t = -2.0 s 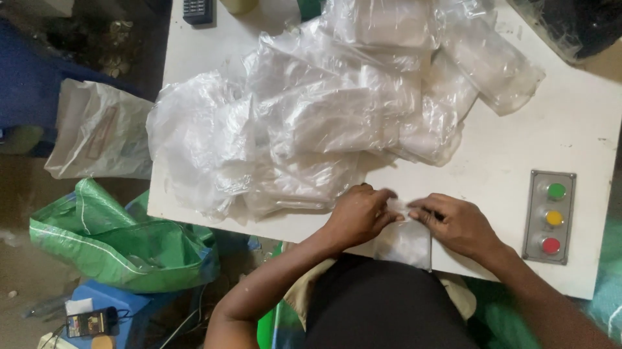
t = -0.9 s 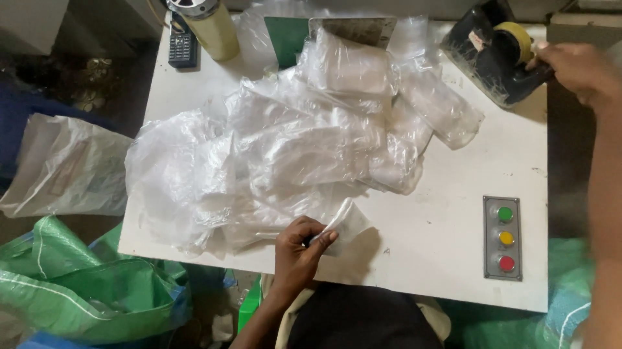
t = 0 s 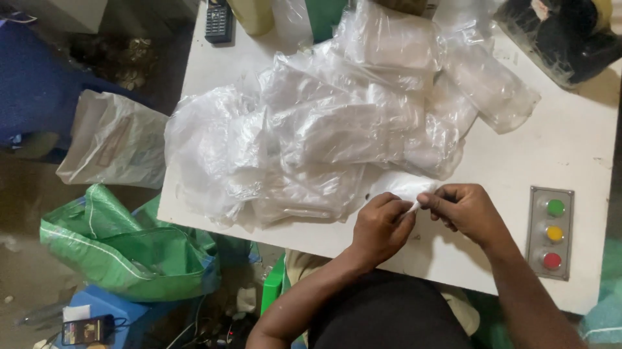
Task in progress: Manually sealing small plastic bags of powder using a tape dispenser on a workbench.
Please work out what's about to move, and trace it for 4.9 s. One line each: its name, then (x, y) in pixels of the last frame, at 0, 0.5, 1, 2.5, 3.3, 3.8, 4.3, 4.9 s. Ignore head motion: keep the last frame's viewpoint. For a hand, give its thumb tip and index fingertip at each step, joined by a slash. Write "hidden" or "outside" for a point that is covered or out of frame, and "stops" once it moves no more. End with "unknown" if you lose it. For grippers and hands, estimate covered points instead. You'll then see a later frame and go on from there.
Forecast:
small clear bag of white powder: (403, 189) (471, 163) stops
small clear bag of white powder: (345, 134) (327, 135) (409, 226) (399, 237) (402, 228) (421, 223) (443, 214) (406, 238)
left hand: (415, 207)/(410, 207) (367, 157)/(362, 146) (384, 205)/(384, 192) (397, 228)/(395, 206) (394, 232)/(391, 199) (391, 236)/(393, 207) (412, 240)/(408, 208) (389, 232)/(388, 220)
right hand: (419, 197)/(427, 208) (465, 184)/(490, 162) (422, 238)/(435, 210) (409, 231)/(406, 208) (406, 229)/(414, 228) (467, 207)/(478, 193) (386, 239)/(401, 191) (412, 234)/(406, 222)

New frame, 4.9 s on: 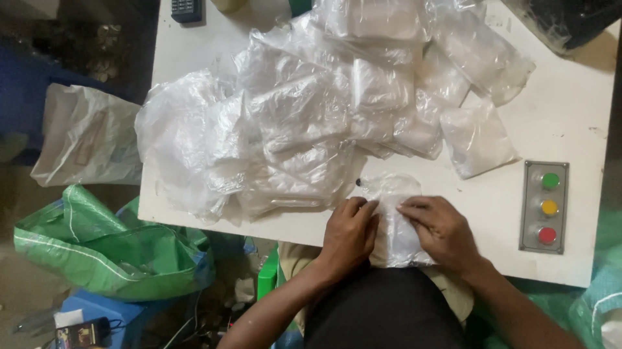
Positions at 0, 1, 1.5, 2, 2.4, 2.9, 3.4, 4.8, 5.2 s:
small clear bag of white powder: (397, 223) (397, 246) (358, 205) (352, 181) (381, 179) (423, 202) (493, 130) stops
small clear bag of white powder: hidden hidden (304, 170) (304, 170) (304, 170) (304, 170) (322, 170) (386, 235) (383, 239)
left hand: (379, 217)/(378, 205) (384, 228)/(378, 208) (350, 213)/(348, 210) (356, 205)/(351, 201) (402, 200)/(401, 207) (387, 198)/(389, 194) (332, 181)/(332, 182) (376, 207)/(370, 203) (378, 234)/(372, 223)
right hand: (403, 218)/(397, 206) (403, 224)/(405, 231) outside outside (419, 183)/(421, 194) (437, 199)/(439, 191) (452, 169)/(466, 137) (391, 214)/(400, 210) (400, 227)/(405, 230)

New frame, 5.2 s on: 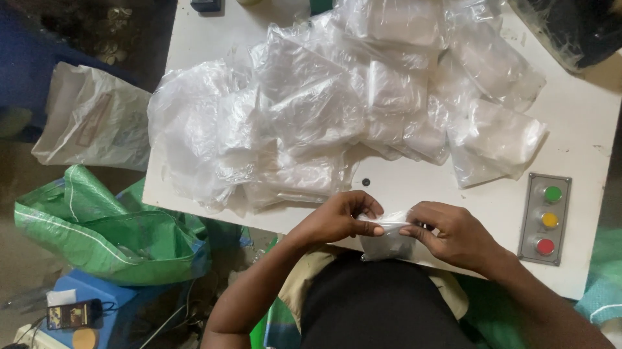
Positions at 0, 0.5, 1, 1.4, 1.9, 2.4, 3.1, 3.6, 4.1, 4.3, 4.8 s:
small clear bag of white powder: (388, 238) (398, 225) (402, 202) (396, 207) (396, 228) (405, 245) (389, 218) (354, 199) (376, 172) (386, 176) (424, 207)
left hand: (383, 233)/(377, 222) (387, 203)/(373, 177) (379, 228)/(376, 195) (383, 228)/(381, 197) (374, 212)/(373, 199) (389, 223)/(383, 216) (376, 218)/(372, 220) (348, 210)/(346, 210) (389, 195)/(387, 197) (402, 201)/(401, 201) (390, 195)/(392, 191)
right hand: (404, 227)/(409, 231) (414, 213)/(421, 216) (361, 249)/(355, 194) (398, 201)/(402, 162) (395, 212)/(392, 201) (404, 219)/(404, 215) (511, 137)/(499, 134) outside (509, 125)/(505, 130) (414, 186)/(417, 195) (436, 210)/(439, 193)

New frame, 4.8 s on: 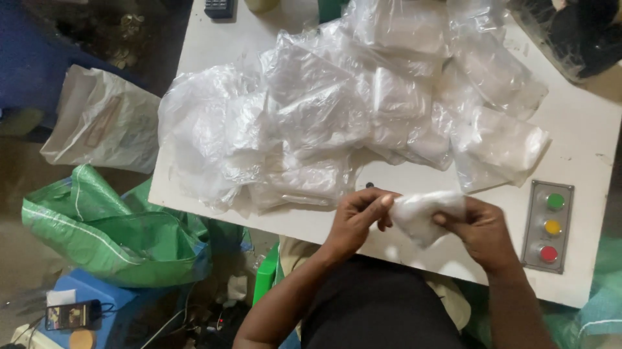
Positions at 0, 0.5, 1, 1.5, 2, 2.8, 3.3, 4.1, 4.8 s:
small clear bag of white powder: (428, 215) (509, 140) (513, 136) (513, 136) (513, 136) (513, 136) (513, 136) (513, 136) hidden
small clear bag of white powder: (313, 176) (327, 172) (407, 221) (401, 235) (403, 239) (375, 220) (377, 179) (417, 228) (529, 128)
small clear bag of white powder: (323, 116) (323, 116) (323, 116) (323, 116) (323, 116) (323, 116) (323, 116) (323, 116) (420, 154)
left hand: (395, 201)/(397, 198) (337, 192)/(338, 188) (384, 195)/(384, 182) (396, 211)/(393, 196) (394, 218)/(387, 203) (364, 215)/(363, 212) (376, 198)/(374, 193) (409, 202)/(412, 202) (379, 175)/(386, 167)
right hand: (439, 218)/(443, 202) (466, 184)/(487, 159) (426, 218)/(439, 205) (414, 205)/(410, 198) (409, 217)/(417, 228) outside/(616, 29) unknown

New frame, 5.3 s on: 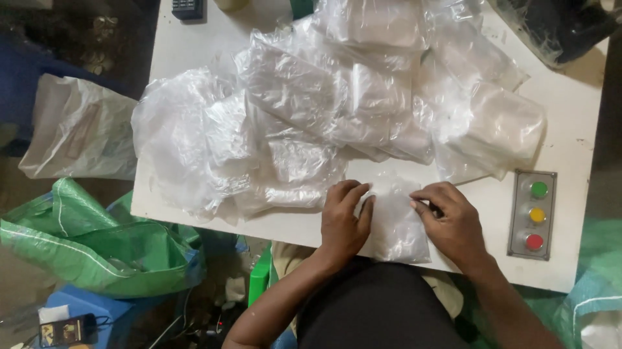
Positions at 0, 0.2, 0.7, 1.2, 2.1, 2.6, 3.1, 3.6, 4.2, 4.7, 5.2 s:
small clear bag of white powder: (397, 218) (400, 219) (396, 220) (393, 237) (377, 208) (351, 210) (356, 188) (371, 185) (410, 227) (495, 120) (453, 161)
empty clear plastic bag: hidden hidden (460, 228) (460, 235) (460, 246) stops
left hand: (373, 197)/(368, 182) (388, 195)/(374, 168) (384, 201)/(376, 191) (389, 214)/(381, 206) (370, 213)/(366, 213) (343, 215)/(342, 215) (354, 208)/(350, 205) (392, 204)/(390, 203) (403, 220)/(405, 218) (447, 185)/(429, 161) (451, 182)/(423, 159)
right hand: (408, 204)/(412, 190) (416, 187)/(413, 173) (470, 207)/(471, 195) (401, 209)/(402, 201) (484, 155)/(476, 152) outside/(594, 3) unknown

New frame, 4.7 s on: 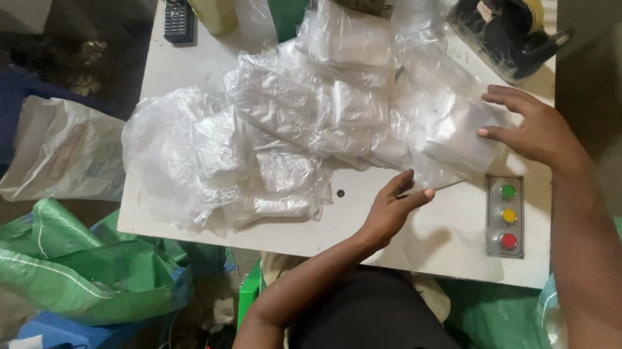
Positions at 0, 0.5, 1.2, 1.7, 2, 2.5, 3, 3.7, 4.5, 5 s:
small clear bag of white powder: (466, 131) (431, 169) hidden hidden hidden hidden hidden hidden hidden hidden
small clear bag of white powder: (287, 172) (287, 172) (287, 172) (298, 173) (358, 203) (371, 217) (374, 230) (366, 228) (331, 173) (352, 184)
left hand: (428, 191)/(411, 171) (432, 189)/(406, 169) (389, 225)/(385, 200) (296, 176)/(299, 175) (329, 201)/(337, 195) (355, 192)/(353, 186) (370, 217)/(366, 201) (360, 220)/(353, 220) (333, 191)/(330, 188) (370, 203)/(370, 201)
right hand: (478, 136)/(487, 102) (437, 191)/(458, 160) (511, 249)/(523, 221) unknown

